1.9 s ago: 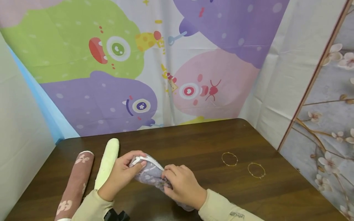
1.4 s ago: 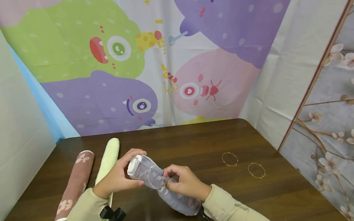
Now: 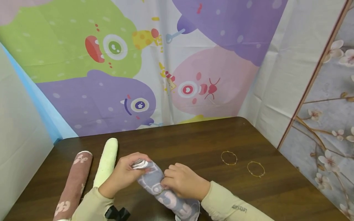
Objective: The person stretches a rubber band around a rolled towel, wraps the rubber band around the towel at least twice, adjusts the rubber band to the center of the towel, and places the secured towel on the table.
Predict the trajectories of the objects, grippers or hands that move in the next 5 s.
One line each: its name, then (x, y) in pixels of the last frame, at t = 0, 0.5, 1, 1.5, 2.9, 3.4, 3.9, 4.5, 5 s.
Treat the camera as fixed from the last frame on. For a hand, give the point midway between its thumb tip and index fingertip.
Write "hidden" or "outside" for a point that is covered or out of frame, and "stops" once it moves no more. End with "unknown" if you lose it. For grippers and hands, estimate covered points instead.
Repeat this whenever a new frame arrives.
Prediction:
purple patterned rolled towel: (164, 192) (162, 188) (155, 164) (163, 174) (159, 188) (159, 188) (159, 183) (153, 156) (163, 147)
yellow rubber band: (161, 190) (162, 188) (158, 164) (164, 174) (156, 185) (157, 187) (162, 180) (161, 157) (167, 146)
left hand: (149, 163) (143, 158) (129, 147) (139, 151) (147, 157) (147, 157) (140, 154) (128, 146) (143, 147)
right hand: (163, 182) (166, 181) (166, 169) (164, 170) (159, 175) (163, 179) (161, 177) (179, 157) (184, 142)

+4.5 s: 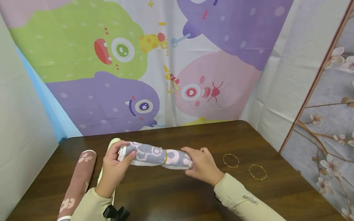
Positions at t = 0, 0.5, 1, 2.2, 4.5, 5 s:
purple patterned rolled towel: (158, 156) (166, 148) (163, 149) (168, 157) stops
pale yellow rolled towel: (102, 174) (102, 174) (102, 174) (102, 174) (115, 169) (111, 161)
yellow rubber band: (165, 157) (170, 147) (166, 149) (168, 157) stops
left hand: (134, 145) (147, 147) (143, 150) unknown
right hand: (182, 157) (187, 143) (186, 145) (216, 147) unknown

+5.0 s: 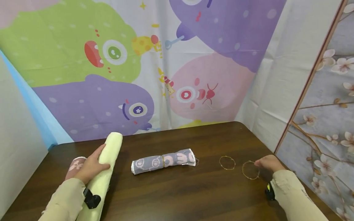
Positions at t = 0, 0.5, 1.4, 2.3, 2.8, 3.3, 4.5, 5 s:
pale yellow rolled towel: (102, 176) (112, 171) (151, 178) (164, 179) (159, 177) (158, 177) (155, 176) (154, 176)
yellow rubber band: (251, 170) (236, 164) (204, 150) (184, 143) (180, 140) (168, 138) (164, 142) (159, 141)
left hand: (110, 153) (121, 148) (155, 161) (167, 167) (160, 159) (162, 153) (158, 146) (154, 141)

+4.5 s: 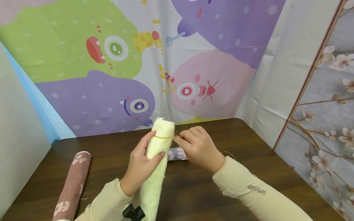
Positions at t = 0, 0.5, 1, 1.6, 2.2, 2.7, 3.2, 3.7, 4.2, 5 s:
pale yellow rolled towel: (155, 169) (154, 169) (155, 169) (159, 169) (160, 170) (160, 173) (165, 174) (168, 183) stops
yellow rubber band: (165, 137) (160, 136) (165, 139) (164, 137) (166, 140) (172, 146) (184, 149) (186, 160) (185, 165) (184, 164)
left hand: (159, 141) (155, 136) (154, 136) (152, 136) (155, 140) (164, 145) (172, 154) (180, 164) stops
right hand: (175, 137) (173, 142) (172, 144) (176, 136) (169, 134) (175, 137) (183, 144) (181, 160) (181, 166) (186, 166)

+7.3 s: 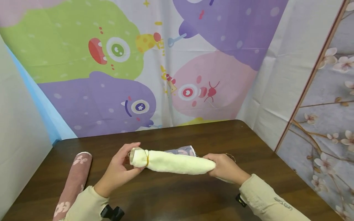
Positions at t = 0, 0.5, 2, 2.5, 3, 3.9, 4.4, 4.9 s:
pale yellow rolled towel: (174, 163) (180, 175) (202, 179) (178, 176) (180, 175) (174, 183) (172, 181) (168, 171)
yellow rubber band: (147, 158) (158, 173) (167, 176) (176, 178) (180, 171) (162, 177) (160, 176) (171, 177)
left hand: (143, 154) (152, 171) (163, 168) (157, 164) (167, 175) (163, 168) (158, 161) (145, 150)
right hand: (202, 165) (205, 176) (165, 177) (179, 178) (178, 167) (165, 169) (165, 169) (175, 174)

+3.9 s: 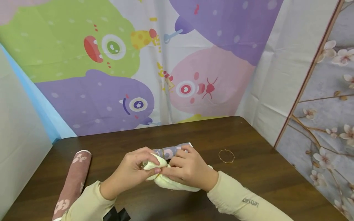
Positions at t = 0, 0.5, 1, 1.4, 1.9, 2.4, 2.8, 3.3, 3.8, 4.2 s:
pale yellow rolled towel: (170, 180) (168, 178) (165, 168) (171, 165) (165, 178) (163, 179) (160, 170) (168, 169) (169, 179) (167, 182)
yellow rubber band: (159, 174) (157, 173) (168, 174) (172, 163) (159, 174) (156, 176) (163, 177) (173, 172) (167, 176) (162, 179)
left hand: (159, 165) (155, 158) (141, 148) (148, 154) (148, 156) (146, 153) (137, 147) (142, 148) (143, 153) (142, 152)
right hand: (161, 166) (162, 167) (172, 171) (173, 160) (162, 164) (160, 167) (169, 174) (175, 166) (169, 165) (163, 171)

